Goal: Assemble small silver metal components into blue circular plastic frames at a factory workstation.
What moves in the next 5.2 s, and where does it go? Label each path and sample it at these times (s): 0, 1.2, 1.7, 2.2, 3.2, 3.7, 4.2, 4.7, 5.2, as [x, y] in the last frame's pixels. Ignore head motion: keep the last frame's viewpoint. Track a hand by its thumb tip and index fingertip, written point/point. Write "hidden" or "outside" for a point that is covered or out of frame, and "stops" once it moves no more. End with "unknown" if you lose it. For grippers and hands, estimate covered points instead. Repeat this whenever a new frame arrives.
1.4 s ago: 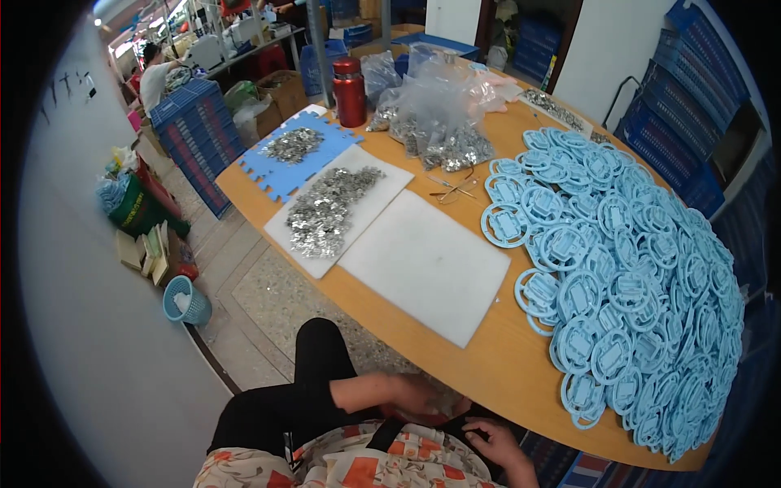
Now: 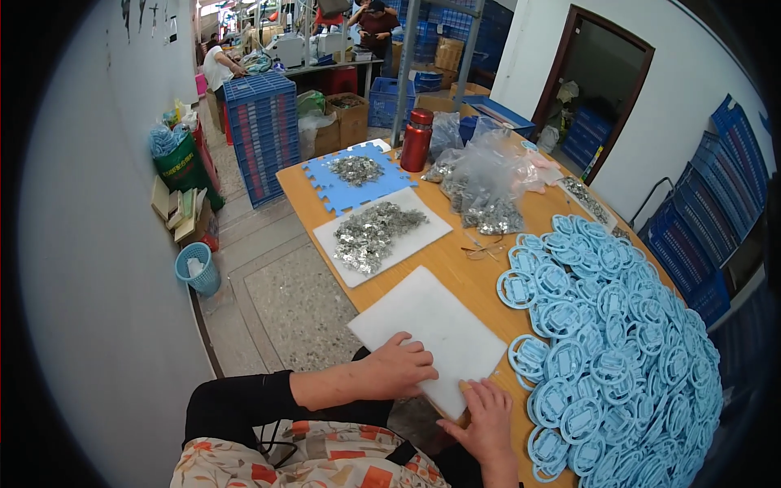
empty white foam pad: [430, 335] [348, 153] [350, 147] [364, 166] stops
white foam pad with silver metal parts: [381, 235] [381, 235] [381, 235] [381, 235] [377, 246] [414, 292] [457, 322] [468, 325] [468, 325]
left hand: [415, 391]/[432, 376] [332, 165]/[338, 167] [336, 144]/[335, 152] [330, 186]/[324, 180] [321, 255]/[309, 236] [358, 250]/[362, 227] [415, 272]/[425, 252] [469, 308]/[498, 277] [524, 413]/[576, 386]
right hand: [446, 421]/[467, 389] [453, 377]/[458, 352] [468, 388]/[474, 368] [461, 384]/[467, 369] [443, 245]/[450, 237] [452, 350]/[466, 335] [477, 394]/[495, 383] [522, 410]/[548, 388] [530, 436]/[569, 419]

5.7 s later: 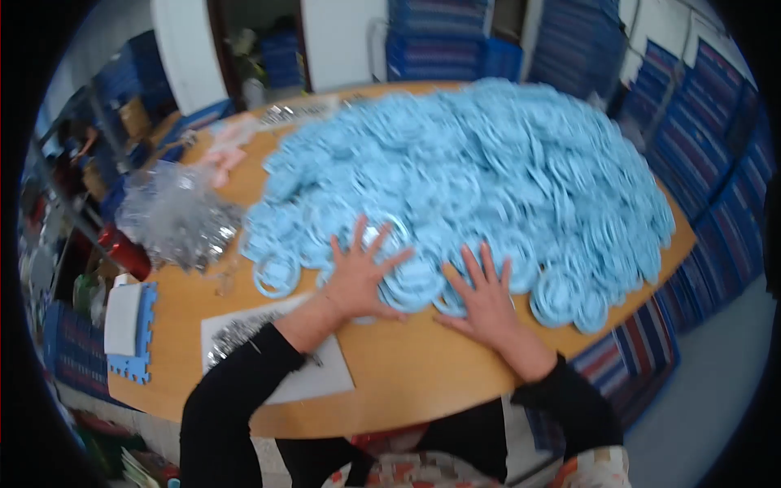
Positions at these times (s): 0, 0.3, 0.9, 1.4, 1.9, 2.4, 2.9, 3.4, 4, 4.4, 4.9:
pile of blue circular plastic frames: [461, 201] [472, 207] [462, 216] [477, 209] stops
left hand: [399, 319]/[410, 253] [390, 316]/[403, 248] [389, 323]/[397, 250] [491, 438]/[490, 384] [504, 399]/[508, 387] [488, 396]/[494, 390] [498, 428]/[503, 421] [485, 417]/[481, 409] [503, 408]/[494, 385] [502, 415]/[492, 400] [518, 432]/[522, 414]
right hand: [440, 319]/[445, 269] [438, 313]/[441, 261] [538, 242]/[519, 207] [657, 216]/[589, 167] [599, 226]/[557, 202] [560, 232]/[531, 224] [565, 232]/[537, 224] [562, 245]/[536, 237] [565, 245]/[537, 238] [534, 245]/[509, 243] [532, 242]/[505, 239]

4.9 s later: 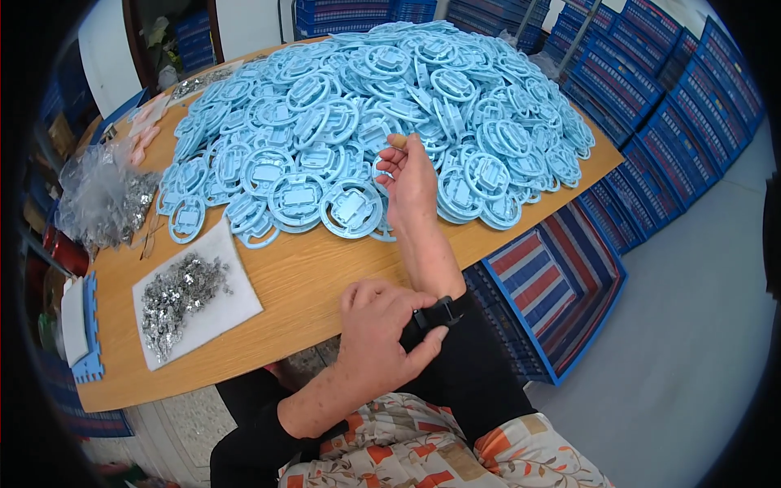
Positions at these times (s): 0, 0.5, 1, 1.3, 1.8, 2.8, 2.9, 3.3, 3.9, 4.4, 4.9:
pile of blue circular plastic frames: [375, 129] [375, 129] [381, 124] [386, 125] [388, 125] [401, 128] stops
left hand: [433, 329]/[428, 304] [387, 280]/[382, 228] [420, 261]/[428, 204] [428, 235]/[433, 187] [417, 215]/[417, 169] [486, 167]/[486, 162] [476, 159]/[476, 154] [442, 145]/[442, 138] [490, 221]/[503, 197] [497, 218]/[507, 177] [492, 199]/[500, 159]
right hand: [414, 137]/[388, 140] [456, 157]/[437, 158] [489, 170]/[526, 163] [469, 158]/[501, 152] [458, 148]/[489, 144] [448, 167]/[463, 157] [451, 169]/[465, 162] [462, 170]/[473, 173] [549, 159]/[566, 164] [537, 148]/[557, 155] [525, 138]/[552, 144]

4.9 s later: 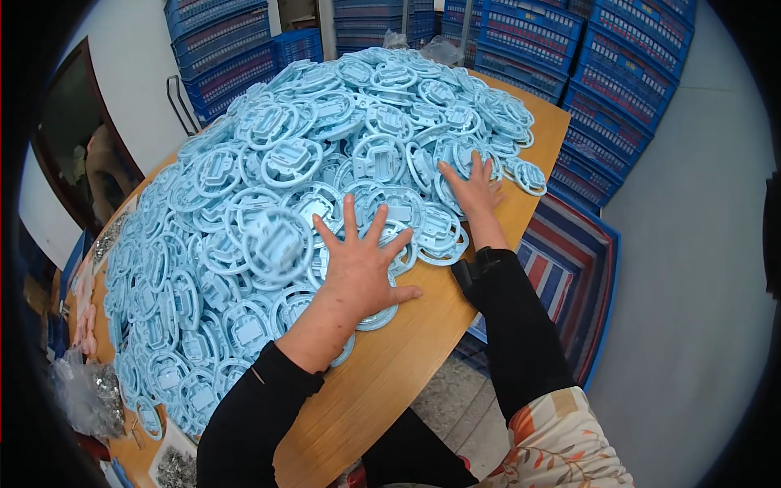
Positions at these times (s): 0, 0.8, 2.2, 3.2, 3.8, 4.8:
pile of blue circular plastic frames: [305, 210] [298, 202] [309, 196] [261, 243] stops
blue crate with striped lining: [564, 281] [564, 281] [564, 281] [540, 322] [491, 395] [491, 395]
left hand: [416, 292]/[408, 233] [366, 271]/[354, 216] [373, 292]/[353, 224] outside outside [285, 438]/[286, 430]
right hand: [440, 168]/[479, 154] [403, 165]/[440, 147] [481, 164]/[495, 158] [502, 391]/[506, 383] [483, 429]/[493, 420] [380, 385]/[380, 380]

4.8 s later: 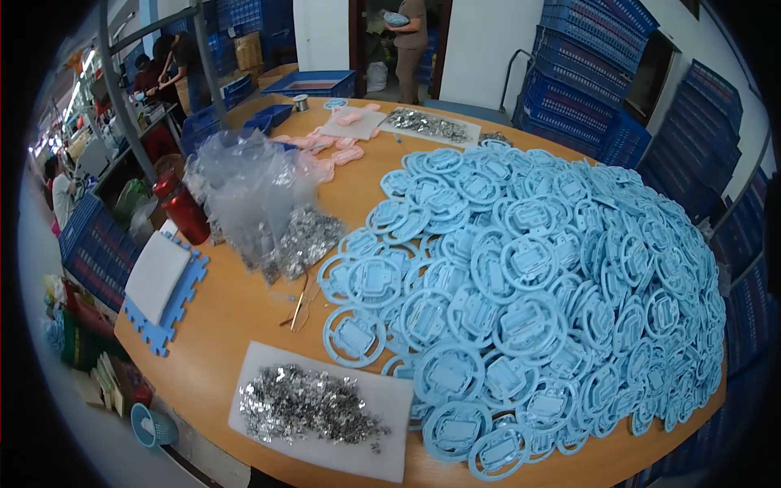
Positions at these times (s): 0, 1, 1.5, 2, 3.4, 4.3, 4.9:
white foam pad with silver metal parts: [320, 410] [320, 410] [319, 413] [327, 422] [335, 428] stops
pile of blue circular plastic frames: [531, 299] [531, 299] [555, 281] [544, 274] [538, 286] [523, 316] [542, 359]
left hand: [396, 415]/[398, 408] outside [392, 480]/[384, 479] outside [413, 347]/[411, 307] [104, 235]/[93, 293] [215, 347]/[224, 377]
right hand: [492, 452]/[493, 448] outside/[487, 481] [436, 425]/[441, 392] [423, 353]/[430, 305] [480, 396]/[474, 340] [495, 400]/[501, 388] [696, 424]/[666, 428]

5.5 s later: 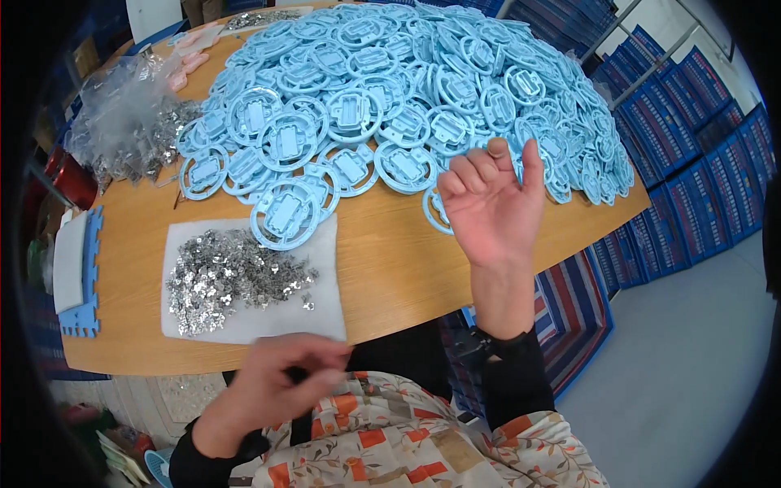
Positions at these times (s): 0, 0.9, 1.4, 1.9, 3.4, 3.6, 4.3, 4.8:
left hand: [338, 378]/[342, 347] [410, 290]/[421, 286] [424, 290]/[416, 268] [432, 300]/[429, 280] [474, 318]/[453, 285] [440, 303]/[429, 274] [180, 263]/[196, 261] [130, 279]/[140, 266]
right hand: [535, 142]/[505, 150] [459, 94]/[423, 103] [458, 93]/[416, 105] [475, 93]/[432, 103] [534, 98]/[477, 110] [565, 109]/[501, 114] [379, 305]/[385, 296] [358, 343]/[337, 316]

